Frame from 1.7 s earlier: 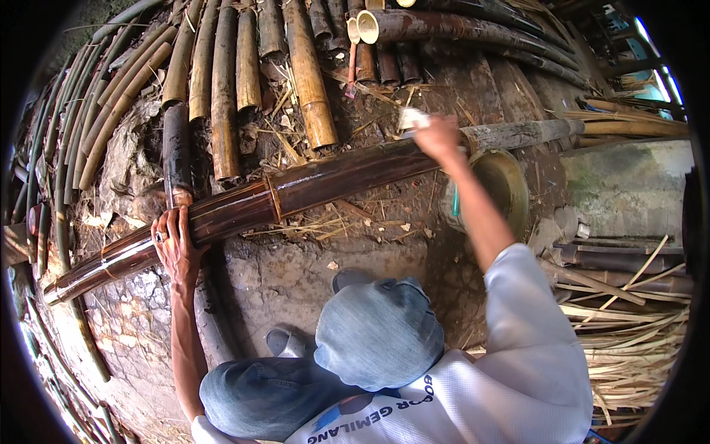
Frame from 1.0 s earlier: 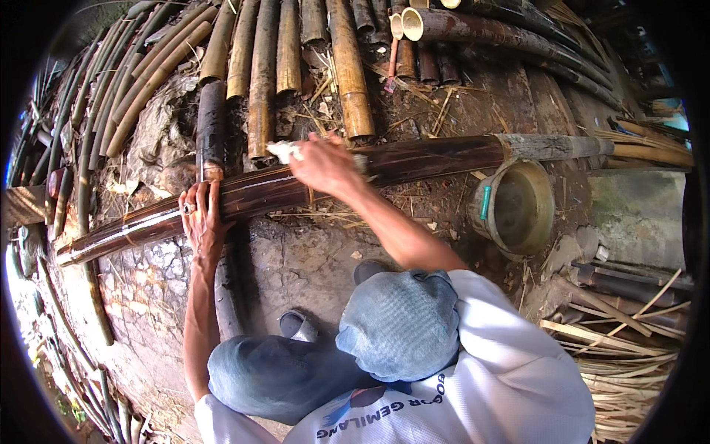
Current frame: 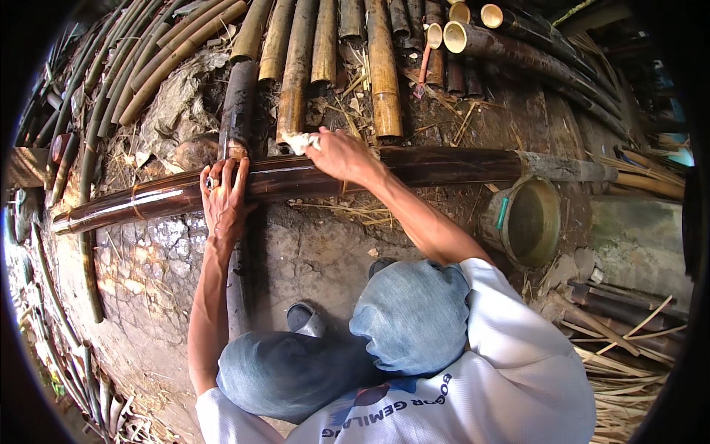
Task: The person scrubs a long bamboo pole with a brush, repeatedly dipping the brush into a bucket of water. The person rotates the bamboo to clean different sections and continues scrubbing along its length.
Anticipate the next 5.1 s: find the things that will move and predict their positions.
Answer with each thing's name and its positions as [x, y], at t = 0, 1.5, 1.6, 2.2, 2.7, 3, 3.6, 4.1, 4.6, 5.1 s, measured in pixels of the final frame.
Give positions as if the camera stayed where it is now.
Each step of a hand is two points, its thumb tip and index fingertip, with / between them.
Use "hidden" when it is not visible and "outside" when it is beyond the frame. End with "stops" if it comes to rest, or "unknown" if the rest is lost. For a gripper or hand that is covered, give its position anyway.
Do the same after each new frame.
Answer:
long dark bamboo pole: [338, 172] [345, 145] [356, 142] [376, 137] [382, 152] [371, 161] [367, 149] [314, 156] [312, 167] [313, 160]
whitish-grey scrubbing brush: [306, 143] [502, 198] [522, 190] [528, 130] [478, 122] [337, 158] [294, 177] [366, 137] [449, 110] [456, 109]
left hand: [252, 204]/[244, 158] [308, 125]/[297, 125] [310, 123]/[304, 121] [289, 164]/[304, 117] [260, 210]/[261, 156] [227, 245]/[227, 192] [205, 228]/[202, 181] [204, 226]/[185, 182] [221, 229]/[209, 182] [229, 221]/[222, 176]
right hand: [325, 149]/[337, 149] [520, 187]/[510, 186] [527, 174]/[512, 169] [520, 126]/[532, 126] [460, 122]/[481, 113] [345, 163]/[349, 142] [301, 174]/[293, 145] [351, 132]/[358, 105] [423, 117]/[438, 102] [434, 116]/[446, 99]

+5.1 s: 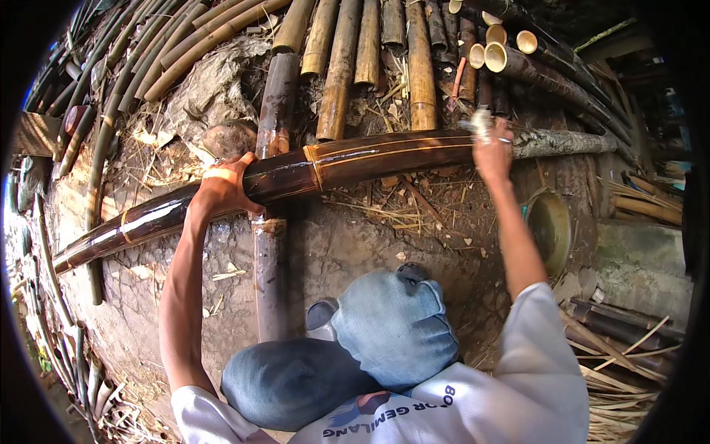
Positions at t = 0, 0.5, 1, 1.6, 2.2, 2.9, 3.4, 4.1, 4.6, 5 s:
long dark bamboo pole: [349, 160] [325, 162] [386, 149] [401, 141] [412, 137] [300, 157] [269, 156] [296, 161] [323, 126] [363, 134]
whitish-grey scrubbing brush: [485, 127] [373, 135] [309, 159] [358, 139] [368, 131] [430, 131] [504, 150] [433, 183] [545, 208] [526, 228]
left hand: [256, 213]/[252, 165] [239, 220]/[235, 176] [238, 207]/[242, 157] [226, 208]/[230, 150] [277, 184]/[275, 132] [293, 185]/[287, 127] [325, 180]/[322, 131] [176, 242]/[153, 187] [259, 176]/[243, 118] [268, 180]/[255, 123]
right hand: [464, 131]/[476, 116] [363, 142]/[368, 123] [315, 161]/[314, 132] [377, 144]/[381, 120] [374, 142]/[371, 127] [433, 129]/[444, 107] [516, 131]/[501, 130] [439, 160]/[427, 155] [550, 197]/[546, 200] [522, 207]/[518, 212]

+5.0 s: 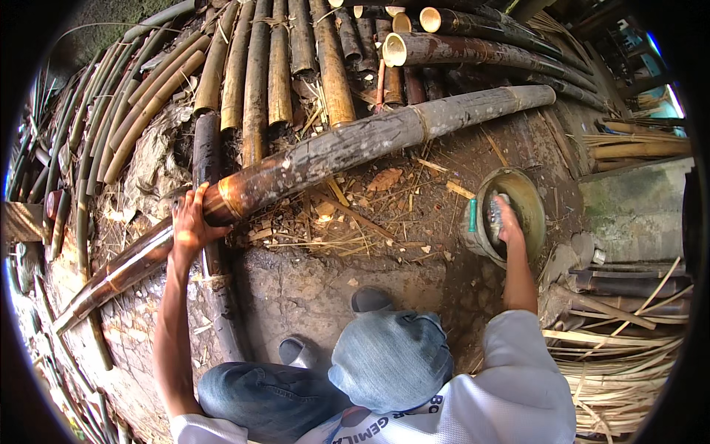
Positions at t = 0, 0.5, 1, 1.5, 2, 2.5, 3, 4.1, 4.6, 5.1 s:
long dark bamboo pole: [294, 171] [277, 189] [265, 200] [268, 208] [277, 223] [279, 226] [312, 210] [273, 220] stops
whitish-grey scrubbing brush: [498, 215] [295, 156] [380, 122] [399, 119] [419, 126] [433, 131] [391, 151] [383, 145] [352, 168] [265, 227]
left hand: [217, 237]/[193, 188] [222, 245]/[200, 201] [230, 249]/[207, 207] [222, 261]/[198, 223] [230, 274]/[202, 237] [227, 277]/[204, 238] [224, 278]/[198, 245] [226, 274]/[203, 230] [227, 285]/[198, 241] [222, 280]/[197, 241]
right hand: [489, 195]/[486, 201] [294, 164]/[299, 162] [358, 130]/[370, 132] [354, 137]/[366, 138] [382, 144]/[396, 133] [392, 149]/[401, 139] [375, 165]/[375, 144] [373, 155]/[376, 130] [344, 176]/[341, 149] [266, 228]/[247, 210]

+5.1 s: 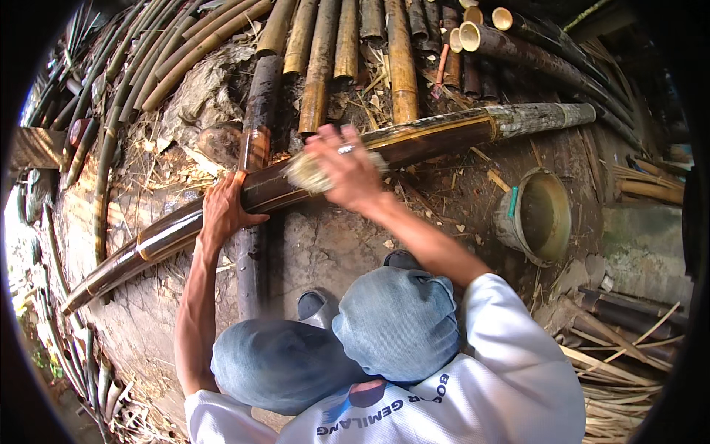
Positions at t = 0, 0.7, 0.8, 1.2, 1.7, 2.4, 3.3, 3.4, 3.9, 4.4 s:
long dark bamboo pole: [327, 169] [339, 169] [346, 165] [333, 171] [337, 169] [343, 172] [331, 180] [334, 180] [350, 175] [342, 185]
whitish-grey scrubbing brush: [322, 171] [489, 113] [505, 108] [424, 124] [387, 143] [489, 119] [359, 170] [450, 138] [405, 155] [356, 181]
left hand: [262, 217]/[245, 173] [268, 218]/[246, 183] [271, 216]/[249, 182] [257, 228]/[240, 180] [251, 223]/[233, 182] [253, 234]/[234, 191] [256, 237]/[233, 196] [260, 237]/[236, 195] [256, 242]/[238, 191] [256, 249]/[234, 205]
right hand: [321, 173]/[309, 150] [459, 124]/[469, 112] [469, 120]/[478, 108] [416, 133]/[420, 111] [387, 145]/[389, 119] [463, 120]/[468, 105] [355, 172]/[358, 148] [434, 146]/[443, 121] [390, 161]/[395, 139] [356, 178]/[353, 160]

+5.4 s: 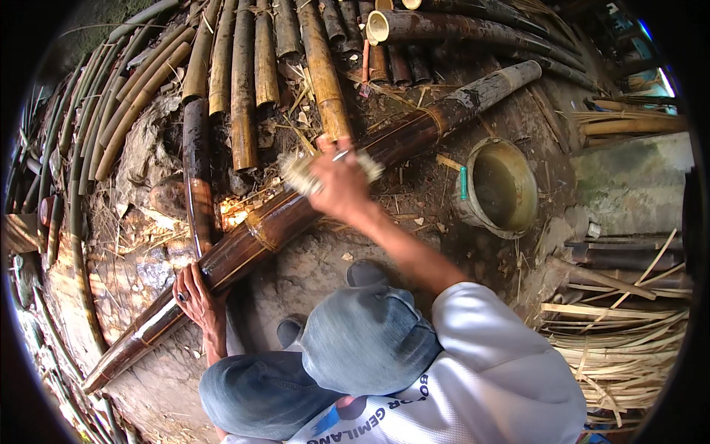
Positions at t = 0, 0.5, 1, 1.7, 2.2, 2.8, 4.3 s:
long dark bamboo pole: [294, 211] [286, 209] [289, 213] [274, 204] [284, 189] [279, 195] [173, 243]
whitish-grey scrubbing brush: [317, 172] [289, 173] [364, 126] [502, 171] [474, 122] [440, 81] [333, 160]
left hand: [224, 289]/[191, 263] [221, 290]/[190, 258] [226, 286]/[193, 264] [207, 245]/[197, 237] [251, 162]/[261, 178] [286, 230]/[259, 173] [147, 280]/[136, 247]
right hand: [321, 170]/[330, 154] [292, 182]/[296, 169] [355, 141]/[367, 136] [497, 160]/[495, 166] [465, 121]/[462, 117] [437, 86]/[450, 81] [333, 167]/[336, 149]

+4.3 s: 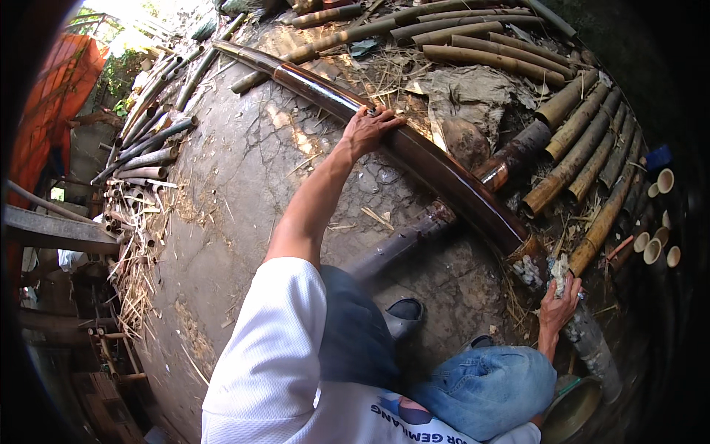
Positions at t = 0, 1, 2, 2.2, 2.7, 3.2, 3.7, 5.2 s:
long dark bamboo pole: [427, 161] [415, 170] [479, 208] [488, 203] [503, 210] [512, 217] [535, 242] [507, 207]
whitish-grey scrubbing brush: [561, 277] [586, 315] [605, 316] [583, 267] [604, 297] [542, 232] [507, 199] [575, 396]
left hand: [375, 145]/[403, 122] [339, 133]/[375, 131] [412, 176]/[440, 147] [418, 170]/[454, 130] [425, 170]/[456, 135] [433, 181]/[461, 140] [438, 184]/[466, 140] [449, 193]/[479, 149]
right hand: [557, 281]/[569, 275] [586, 312]/[586, 319] [597, 310]/[603, 314] [576, 263]/[578, 270] [590, 283]/[596, 282] [541, 236]/[554, 222] [508, 211]/[519, 191] [587, 388]/[583, 383]

